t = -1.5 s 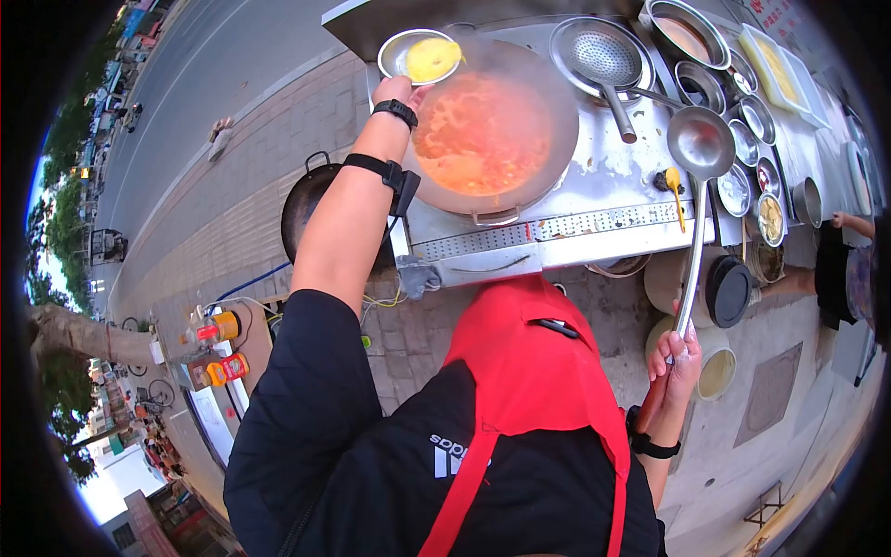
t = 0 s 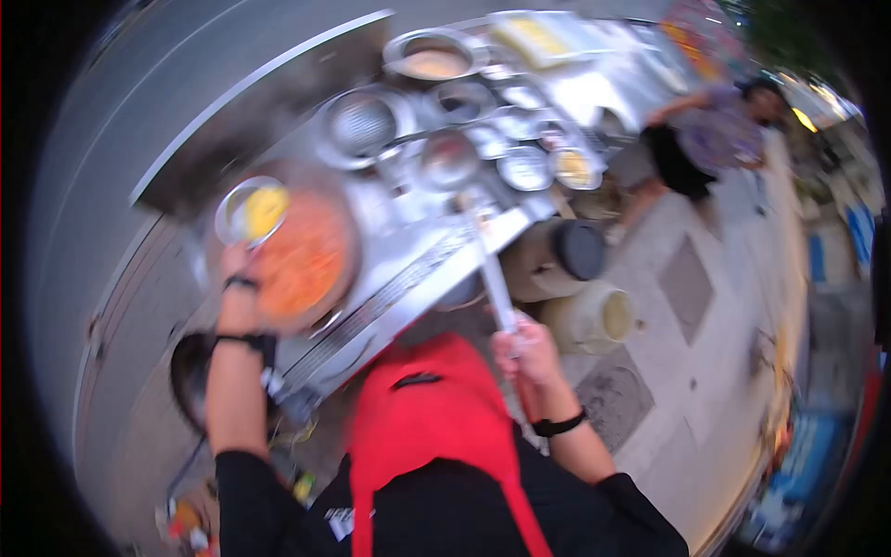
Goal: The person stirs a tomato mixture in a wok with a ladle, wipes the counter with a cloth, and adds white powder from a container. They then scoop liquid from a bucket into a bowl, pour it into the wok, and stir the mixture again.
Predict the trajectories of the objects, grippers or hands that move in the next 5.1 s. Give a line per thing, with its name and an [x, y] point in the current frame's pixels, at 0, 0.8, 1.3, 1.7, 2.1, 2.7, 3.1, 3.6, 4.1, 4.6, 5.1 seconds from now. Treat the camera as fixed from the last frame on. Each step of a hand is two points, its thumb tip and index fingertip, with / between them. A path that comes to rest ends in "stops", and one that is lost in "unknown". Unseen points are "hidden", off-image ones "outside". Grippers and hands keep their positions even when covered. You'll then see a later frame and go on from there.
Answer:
small steel bowl: [252, 212] [202, 271] [252, 279] [253, 229] [213, 236] [238, 290] [263, 233] [213, 257] [262, 277] [223, 238] [238, 250]
long steel ladle with wooden handle: [483, 251] [441, 241] [437, 244] [471, 247] [476, 247] [435, 244] [460, 249] [472, 250] [439, 251] [477, 259] [447, 257]
left hand: [246, 238]/[246, 230] [203, 297]/[200, 287] [248, 307]/[244, 295] [251, 255]/[247, 243] [215, 264]/[208, 249] [236, 314]/[232, 303] [259, 260]/[255, 248] [213, 282]/[207, 267] [255, 302]/[248, 287] [220, 264]/[214, 249] [222, 278]/[213, 251]
right hand: [505, 335]/[493, 312] [475, 316]/[466, 294] [470, 316]/[462, 294] [496, 326]/[489, 302] [499, 326]/[493, 303] [469, 320]/[462, 296] [487, 330]/[482, 305] [496, 329]/[490, 306] [475, 329]/[468, 305] [501, 340]/[495, 316] [479, 340]/[473, 313]

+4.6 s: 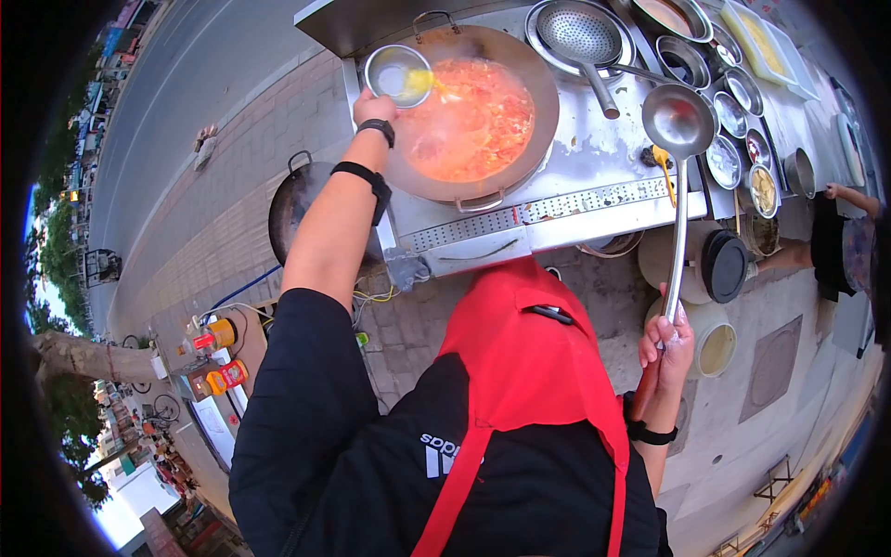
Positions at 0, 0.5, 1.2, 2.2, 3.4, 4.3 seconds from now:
small steel bowl: [398, 77] [421, 90] outside [344, 98] hidden hidden
long steel ladle with wooden handle: [681, 223] [658, 203] [537, 109] [582, 185] [802, 300] [499, 174]
left hand: [386, 101]/[383, 85] [389, 111]/[390, 81] [344, 41]/[327, 7] [351, 128]/[352, 120] [768, 266]/[765, 272] [401, 257]/[389, 261]
right hand: [664, 316]/[665, 287] [646, 303]/[650, 273] [551, 213]/[564, 172] [619, 261]/[615, 234] [782, 344]/[784, 331] [534, 224]/[536, 194]

